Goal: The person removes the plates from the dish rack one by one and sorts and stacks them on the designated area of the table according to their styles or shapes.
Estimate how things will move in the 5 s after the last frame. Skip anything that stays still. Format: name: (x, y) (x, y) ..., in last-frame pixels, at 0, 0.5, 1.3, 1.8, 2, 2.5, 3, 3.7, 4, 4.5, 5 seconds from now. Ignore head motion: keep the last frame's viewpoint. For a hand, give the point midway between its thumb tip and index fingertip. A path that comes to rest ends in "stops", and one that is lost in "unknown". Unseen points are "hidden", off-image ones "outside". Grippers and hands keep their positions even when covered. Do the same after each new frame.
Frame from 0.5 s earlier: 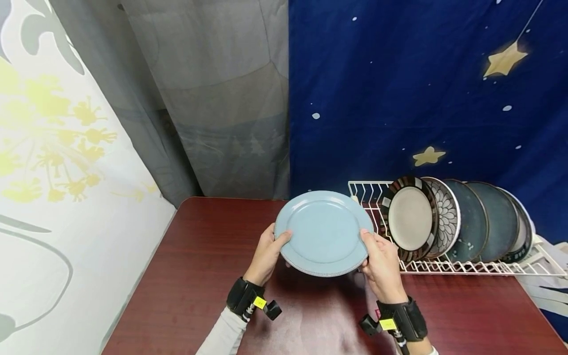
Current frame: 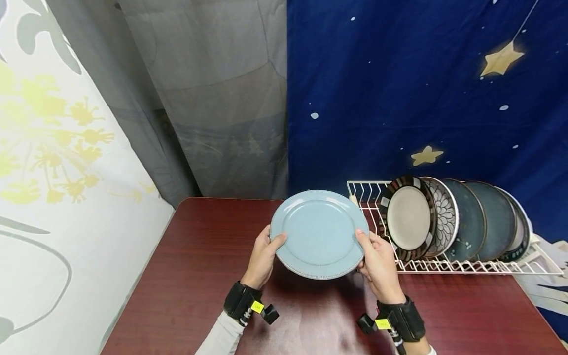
light blue plate: (319, 234) (305, 229) (282, 229) (269, 227) (262, 226) (245, 222) (233, 223) (224, 224) (224, 227) stops
left hand: (290, 228) (276, 227) (256, 231) (243, 231) (236, 231) (220, 230) (210, 233) (204, 236) stops
right hand: (361, 233) (367, 229) (365, 232) (371, 231) (374, 230) (376, 231) (381, 229) (389, 228) stops

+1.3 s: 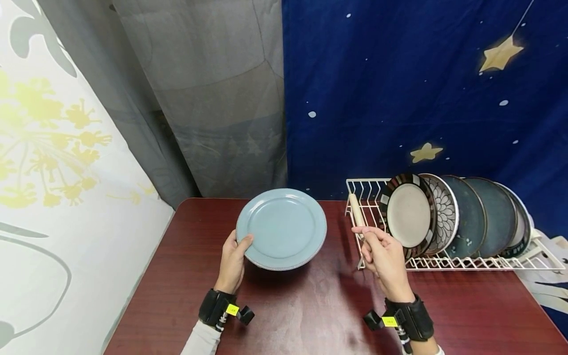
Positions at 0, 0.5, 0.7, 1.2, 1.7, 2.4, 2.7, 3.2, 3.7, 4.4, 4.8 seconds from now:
light blue plate: (281, 229) (268, 227) (261, 225) (244, 222) (232, 223) (223, 225) (223, 228) (223, 229) stops
left hand: (255, 231) (242, 232) (236, 231) (220, 230) (210, 233) (203, 237) (204, 237) (204, 238) (204, 239) (205, 244) (202, 245)
right hand: (365, 230) (371, 229) (374, 228) (376, 229) (381, 227) (389, 226) stops

